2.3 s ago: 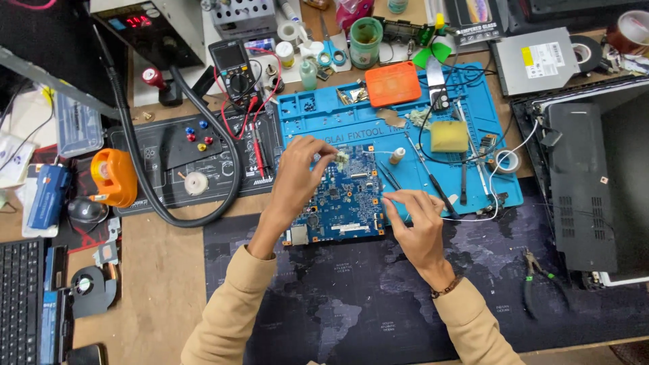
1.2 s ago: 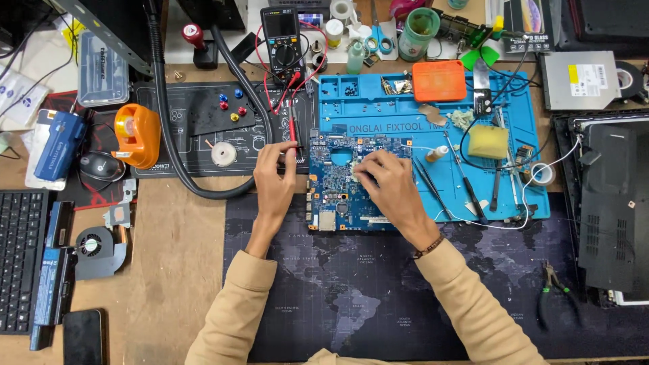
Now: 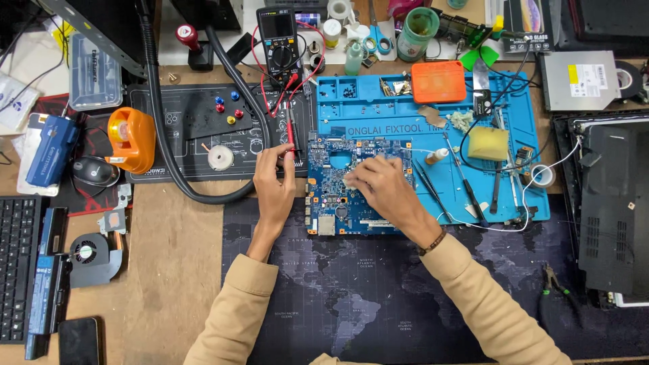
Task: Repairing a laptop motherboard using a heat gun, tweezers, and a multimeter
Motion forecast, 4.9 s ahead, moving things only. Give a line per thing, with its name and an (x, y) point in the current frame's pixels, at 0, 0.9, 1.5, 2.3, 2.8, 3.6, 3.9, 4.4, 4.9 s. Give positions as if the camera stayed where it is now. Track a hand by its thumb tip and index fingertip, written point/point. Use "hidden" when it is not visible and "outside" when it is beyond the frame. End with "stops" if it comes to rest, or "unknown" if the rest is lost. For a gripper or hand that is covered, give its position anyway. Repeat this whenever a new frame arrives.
small crumpled cleaning wad: (350, 182) (347, 177) (345, 182) (395, 132) stops
red multimeter probe: (291, 134) (291, 134) (291, 134) (291, 134) (291, 134) (300, 168) (298, 168) (230, 37) (212, 55)
black multimeter probe: (297, 135) (297, 135) (297, 135) (297, 135) (286, 123) (297, 152) (315, 152) (360, 49) (326, 28)
left hand: (290, 153)/(295, 146) (291, 153)/(295, 146) (291, 153)/(297, 149) (269, 156)/(277, 148) (264, 153)/(269, 145) (296, 171)/(290, 150) (308, 184)/(301, 158) (239, 64)/(233, 27) (225, 76)/(215, 48)
right hand: (347, 182)/(349, 182) (345, 176)/(349, 177) (343, 182)/(349, 185) (311, 137)/(312, 134) (287, 138)/(292, 120) (296, 159)/(300, 163) (315, 157)/(312, 153) (355, 25)/(349, 23) (315, 18)/(315, 10)

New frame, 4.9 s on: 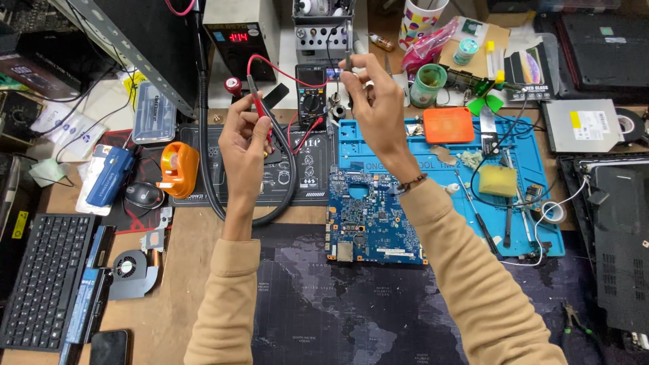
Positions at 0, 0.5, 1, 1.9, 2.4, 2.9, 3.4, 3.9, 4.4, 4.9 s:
red multimeter probe: (257, 100) (271, 71) (254, 57) (324, 216) (344, 223) (348, 222) (349, 222) (349, 222) (356, 215) (359, 216)
black multimeter probe: (350, 81) (370, 114) (376, 146) (401, 233) (394, 236) (393, 233) (395, 230) (396, 229) (399, 225) (399, 224)
left hand: (267, 117)/(260, 95) (277, 84)/(272, 57) (273, 62)/(259, 59) (331, 217)/(335, 210) (352, 225)/(356, 220) (354, 225)/(358, 220) (355, 225)/(358, 222) (355, 224)/(359, 220) (363, 217)/(366, 212) (366, 218)/(370, 213)
right hand: (342, 74)/(341, 68) (363, 124)/(360, 115) (371, 148)/(365, 138) (388, 233)/(383, 227) (384, 236)/(382, 230) (385, 234)/(383, 228) (387, 231)/(385, 227) (390, 228)/(388, 224) stops

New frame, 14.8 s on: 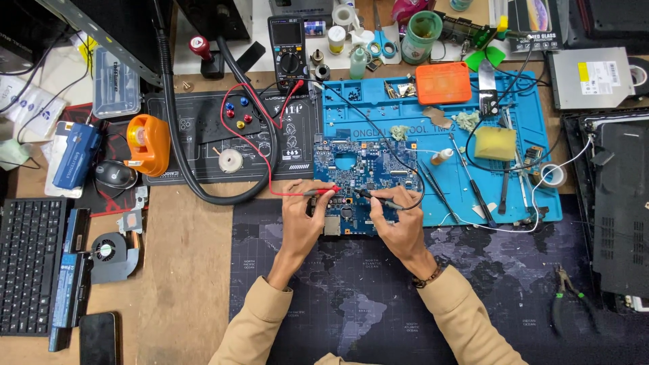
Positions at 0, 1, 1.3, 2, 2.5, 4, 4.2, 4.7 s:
red multimeter probe: (321, 191) (319, 190) (321, 191) (321, 190) (344, 174) (341, 169) stops
black multimeter probe: (380, 200) (376, 203) (375, 204) (374, 204) (404, 183) (393, 180) stops
left hand: (333, 190)/(334, 189) (329, 190)/(331, 187) (331, 192)/(333, 189) (331, 190)/(332, 187) (358, 175)/(359, 171) (353, 169)/(355, 165) stops
right hand: (375, 197)/(372, 198) (369, 204)/(365, 201) (368, 203)/(365, 201) (367, 204)/(362, 202) (401, 180)/(397, 180) (387, 180)/(385, 176) stops

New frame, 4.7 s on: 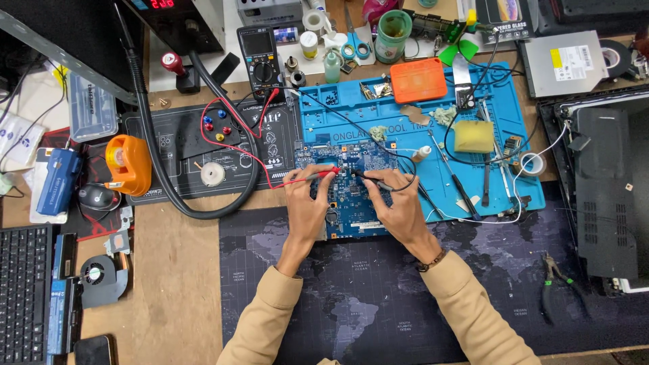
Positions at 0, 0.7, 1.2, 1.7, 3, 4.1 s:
blue laptop motherboard: (348, 191) (348, 191) (348, 191) (348, 191) (348, 191) (329, 189)
red multimeter probe: (321, 174) (265, 167) (212, 189) (258, 110) (262, 138) (262, 138)
black multimeter probe: (375, 181) (276, 167) (231, 190) (267, 104) (270, 134) (270, 134)
left hand: (334, 173)/(335, 169) (273, 183)/(276, 169) (217, 180)/(222, 169) (179, 141)/(178, 132) (287, 188)/(293, 185) (269, 189)/(277, 180)
right hand: (367, 181)/(363, 178) (254, 174)/(263, 165) (208, 196)/(213, 200) (253, 114)/(248, 92) (389, 191)/(398, 176) (381, 187)/(382, 175)

